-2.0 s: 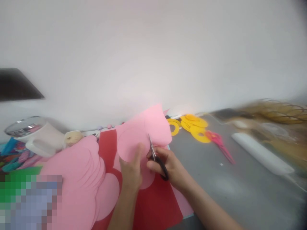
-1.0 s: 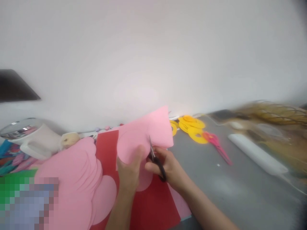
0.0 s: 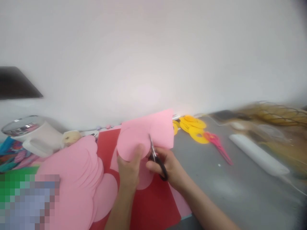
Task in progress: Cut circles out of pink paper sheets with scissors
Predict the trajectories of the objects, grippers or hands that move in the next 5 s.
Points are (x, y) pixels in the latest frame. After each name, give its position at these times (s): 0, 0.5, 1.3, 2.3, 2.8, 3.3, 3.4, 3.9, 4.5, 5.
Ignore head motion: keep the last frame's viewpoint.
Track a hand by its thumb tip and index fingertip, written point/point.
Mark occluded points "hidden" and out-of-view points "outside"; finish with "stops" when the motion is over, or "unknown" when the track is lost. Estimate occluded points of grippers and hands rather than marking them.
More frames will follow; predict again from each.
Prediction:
pink paper sheet: (150, 132) (150, 133) (152, 133) (156, 135) (156, 135) (156, 135) (156, 134) (158, 135) (161, 137) (161, 137)
left hand: (141, 143)/(133, 142) (142, 143)/(135, 142) (142, 143)/(134, 140) (143, 145)/(131, 141) (142, 146)/(131, 141) (142, 145)/(134, 143) (141, 145)/(134, 143) (141, 144)/(135, 147) (143, 144)/(138, 145) (144, 145)/(140, 147)
right hand: (142, 164)/(151, 163) (141, 169)/(151, 163) (143, 168)/(151, 164) (141, 172)/(155, 163) (142, 171)/(154, 163) (143, 169)/(149, 162) (143, 169)/(150, 163) (142, 171)/(150, 164) (142, 175)/(149, 162) (143, 175)/(148, 162)

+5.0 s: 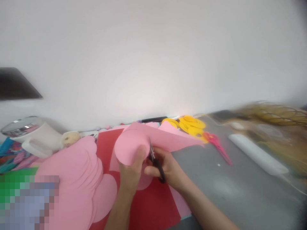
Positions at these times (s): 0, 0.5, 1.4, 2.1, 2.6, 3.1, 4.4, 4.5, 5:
pink paper sheet: (160, 137) (161, 138) hidden (163, 140) (163, 140) (164, 140) (166, 141) stops

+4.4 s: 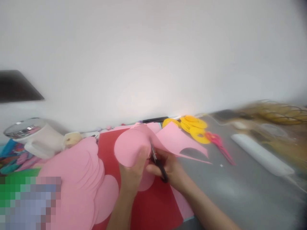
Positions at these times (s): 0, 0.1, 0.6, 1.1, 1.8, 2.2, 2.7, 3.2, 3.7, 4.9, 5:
pink paper sheet: (168, 141) (168, 141) (168, 141) (169, 142) (172, 146) (172, 147) (172, 147) (172, 148) (172, 147) stops
left hand: (144, 146)/(141, 147) (144, 146)/(141, 147) (143, 146)/(138, 147) (143, 147)/(139, 150) (145, 146)/(138, 146) (145, 146)/(137, 144) (143, 146)/(136, 145) (142, 145)/(135, 144) (144, 146)/(136, 144) stops
right hand: (143, 171)/(148, 163) (142, 171)/(148, 163) (140, 172)/(149, 163) (140, 172)/(149, 163) (143, 170)/(152, 164) (143, 171)/(153, 164) (144, 169)/(150, 160) (141, 171)/(151, 164) (141, 170)/(153, 165) (142, 168)/(156, 165) (142, 169)/(157, 166)

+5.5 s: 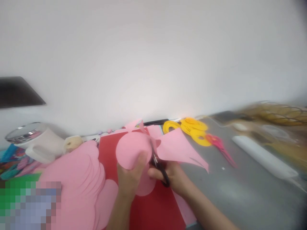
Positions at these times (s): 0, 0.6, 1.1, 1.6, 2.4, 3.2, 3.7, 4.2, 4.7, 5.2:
right hand: (144, 173)/(153, 169) (141, 175)/(156, 172) (141, 175)/(158, 173) (140, 174)/(152, 171) (142, 173)/(160, 174) (140, 176)/(151, 170) (141, 176)/(162, 175) (142, 177)/(156, 170) (141, 176)/(150, 167) (144, 176)/(152, 166)

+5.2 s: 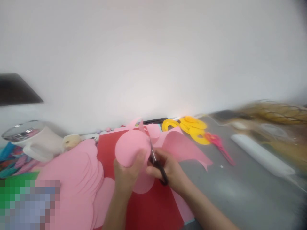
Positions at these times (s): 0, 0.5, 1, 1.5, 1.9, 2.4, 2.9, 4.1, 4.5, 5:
black-handled scissors: (156, 163) (155, 163) (155, 163) (155, 163) (156, 162) (157, 163) (157, 161) (167, 151) (169, 149) (156, 159)
pink paper sheet: (177, 146) (176, 146) (177, 147) (177, 148) (177, 148) (177, 148) (177, 147) (171, 139) stops
pink paper circle: (133, 149) (133, 149) (132, 147) (132, 147) (134, 149) (134, 149) (134, 147) (142, 147) (138, 148) (135, 148)
left hand: (142, 148)/(139, 155) (143, 148)/(139, 159) (141, 149)/(137, 163) (141, 149)/(137, 165) (143, 149)/(140, 155) (142, 150)/(139, 162) (142, 149)/(140, 163) (146, 153)/(137, 167) (146, 149)/(145, 169) (141, 147)/(140, 168)
right hand: (142, 173)/(150, 164) (142, 173)/(151, 166) (141, 173)/(149, 166) (141, 173)/(149, 166) (142, 174)/(151, 165) (142, 174)/(152, 166) (143, 169)/(151, 163) (152, 153)/(157, 152) (154, 150)/(157, 147) (147, 168)/(148, 168)

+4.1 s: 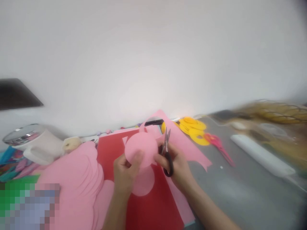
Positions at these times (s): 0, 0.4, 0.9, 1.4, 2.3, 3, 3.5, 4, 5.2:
black-handled scissors: (166, 153) (168, 151) (155, 161) (156, 163) (156, 163) (165, 154) (154, 166) stops
pink paper circle: (141, 149) (137, 150) (134, 150) (134, 152) (134, 152) (142, 152) (133, 149) stops
left hand: (145, 155)/(137, 169) (145, 152)/(144, 171) (141, 149)/(140, 170) (141, 150)/(139, 169) (141, 152)/(136, 169) (148, 154)/(144, 166) (138, 150)/(135, 171) (141, 151)/(137, 171) (139, 151)/(135, 172)
right hand: (151, 156)/(157, 154) (154, 153)/(156, 149) (146, 171)/(148, 170) (142, 175)/(155, 169) (142, 175)/(153, 169) (148, 158)/(160, 158) (141, 177)/(150, 169) (142, 175)/(152, 167) (141, 174)/(150, 169)

